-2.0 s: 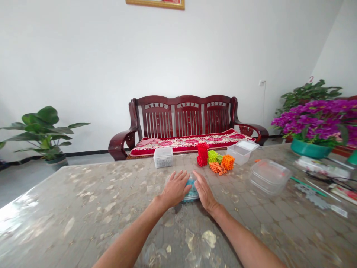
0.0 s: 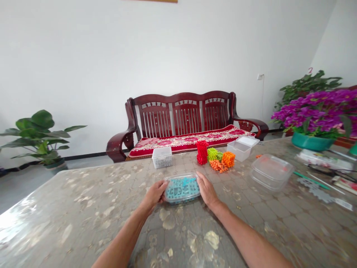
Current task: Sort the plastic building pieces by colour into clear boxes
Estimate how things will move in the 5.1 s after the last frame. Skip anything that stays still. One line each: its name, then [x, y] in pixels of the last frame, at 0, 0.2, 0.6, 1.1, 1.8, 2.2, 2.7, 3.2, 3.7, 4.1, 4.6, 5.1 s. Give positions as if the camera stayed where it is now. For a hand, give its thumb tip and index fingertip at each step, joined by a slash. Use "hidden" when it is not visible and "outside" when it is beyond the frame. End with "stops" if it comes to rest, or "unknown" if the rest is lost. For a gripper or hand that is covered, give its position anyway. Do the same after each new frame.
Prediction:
clear lidded box of blue pieces: [182, 188] [182, 188] [183, 186] [183, 186] [183, 177] [182, 163] [184, 156] stops
left hand: [172, 180]/[167, 190] [172, 180]/[167, 189] [173, 174]/[169, 181] [174, 172]/[171, 179] [181, 191]/[186, 187] [185, 173]/[188, 170] [189, 164]/[190, 162] [188, 160]/[190, 160] [182, 159]/[186, 158] [181, 177]/[182, 168] [173, 190]/[175, 182] [173, 190]/[175, 183]
right hand: [197, 176]/[194, 172] [197, 175]/[194, 172] [197, 174]/[194, 170] [197, 174]/[194, 170] [210, 172]/[206, 171] [209, 173]/[205, 171] [207, 174]/[203, 173] [206, 174]/[202, 173] [205, 175]/[202, 173] [205, 175]/[202, 173] [232, 168]/[227, 159] [262, 172]/[258, 166]

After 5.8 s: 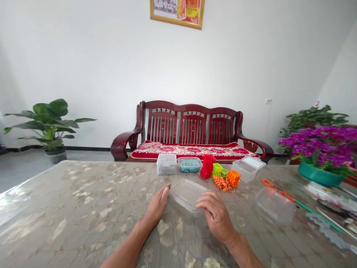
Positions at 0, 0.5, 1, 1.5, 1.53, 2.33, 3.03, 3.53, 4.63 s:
shallow clear plastic box: [189, 197] [180, 200] [184, 201] [195, 191] [196, 191] [185, 190] [181, 190] [178, 193] [178, 203]
clear plastic lid: [189, 193] [180, 197] [184, 198] [196, 187] [197, 187] [186, 187] [183, 187] [182, 185] [257, 172]
left hand: [167, 189]/[171, 186] [161, 183]/[168, 181] [164, 183]/[175, 180] [175, 192]/[183, 185] [175, 192]/[183, 185] [187, 201]/[175, 177] [183, 199]/[177, 180] unknown
right hand: [206, 206]/[196, 209] [201, 201]/[196, 193] [180, 222]/[175, 206] [187, 203]/[182, 196] [186, 202]/[182, 196] [187, 195]/[185, 198] [188, 195]/[185, 201] [189, 194]/[186, 198] [270, 177]/[270, 177]

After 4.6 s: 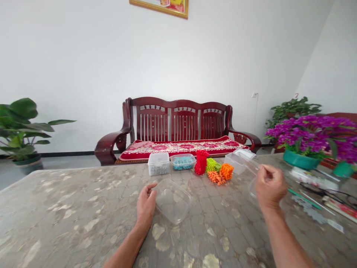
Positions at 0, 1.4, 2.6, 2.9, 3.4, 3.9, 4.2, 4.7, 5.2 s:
shallow clear plastic box: [173, 203] [177, 197] [179, 194] [178, 195] [179, 195] [181, 197] [175, 195] [167, 191] [167, 191]
clear plastic lid: [249, 164] [264, 188] stops
pile of orange building pieces: [216, 178] [216, 178] [212, 176] [212, 175] [212, 176] [205, 181] [197, 185] [191, 189] [192, 190]
left hand: [155, 192]/[155, 186] [165, 189]/[164, 178] [172, 203]/[168, 181] [172, 202]/[169, 181] [173, 202]/[169, 181] [176, 210]/[172, 183] [168, 206]/[167, 183] [160, 202]/[158, 182] [160, 202]/[159, 183]
right hand: [261, 168]/[261, 168] [190, 192]/[188, 182] [211, 178]/[214, 169] [211, 177]/[214, 170] [211, 178]/[214, 175] [204, 184]/[206, 178] [195, 187]/[197, 181] [190, 196]/[191, 180] [194, 188]/[192, 182]

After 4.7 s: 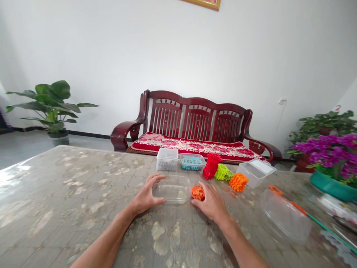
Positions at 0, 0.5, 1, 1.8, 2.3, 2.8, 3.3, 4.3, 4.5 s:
pile of orange building pieces: [198, 193] [199, 194] [200, 194] [202, 193] [207, 195] [201, 196] stops
flat orange building piece: hidden hidden hidden [199, 186] [162, 195] stops
flat orange building piece: hidden hidden hidden hidden hidden hidden [199, 186] [193, 179] [193, 177]
left hand: [164, 199]/[165, 178] [164, 199]/[165, 179] [164, 201]/[165, 180] [168, 207]/[168, 178] [170, 208]/[168, 175] [171, 208]/[168, 175] [171, 206]/[168, 175] stops
right hand: [195, 200]/[199, 183] [201, 193]/[199, 185] [210, 191]/[207, 185] [203, 188]/[205, 178] [177, 192]/[178, 175] [201, 191]/[198, 179] [204, 192]/[200, 181] [190, 182]/[193, 176] [193, 179]/[195, 173]

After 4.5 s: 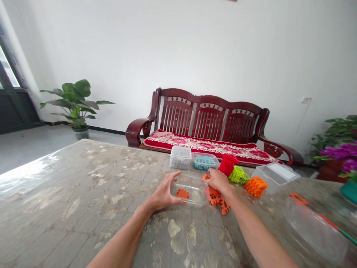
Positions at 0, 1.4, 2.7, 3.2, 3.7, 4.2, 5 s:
pile of orange building pieces: [216, 197] [216, 197] [217, 197] [220, 206] [220, 202] [226, 204] [226, 204]
flat orange building piece: [206, 177] [194, 196] [194, 196] hidden hidden hidden hidden
flat orange building piece: hidden hidden hidden hidden [215, 197] [217, 183] hidden
right hand: [207, 179]/[209, 173] [216, 189]/[214, 178] [220, 201]/[213, 189] [208, 195]/[203, 179] [220, 206]/[210, 190] [217, 190]/[213, 178] [215, 181]/[209, 174]

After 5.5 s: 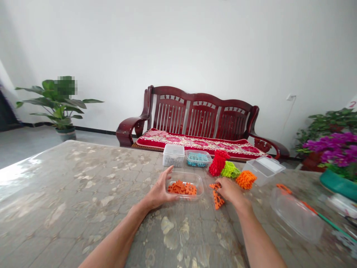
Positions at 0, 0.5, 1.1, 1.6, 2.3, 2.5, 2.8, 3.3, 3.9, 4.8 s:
shallow clear plastic box: [185, 186] [184, 185] [184, 185] [184, 186] [178, 183] [178, 184] [181, 190] [186, 193] stops
stack of bright orange building pieces: [246, 179] [245, 178] [245, 178] [240, 182] [211, 183] stops
left hand: [180, 197]/[172, 166] [180, 196]/[172, 167] [179, 196]/[172, 167] [180, 196]/[172, 167] [175, 193]/[166, 165] [175, 196]/[166, 166] [176, 201]/[169, 169] [182, 206]/[174, 171] stops
right hand: [220, 190]/[214, 186] [242, 172]/[261, 166] [237, 182]/[258, 179] [233, 186]/[241, 184] [208, 190]/[212, 183] [209, 191]/[212, 183] [207, 191]/[212, 181] [214, 189]/[219, 171] [214, 180]/[217, 164] [216, 183]/[215, 167]

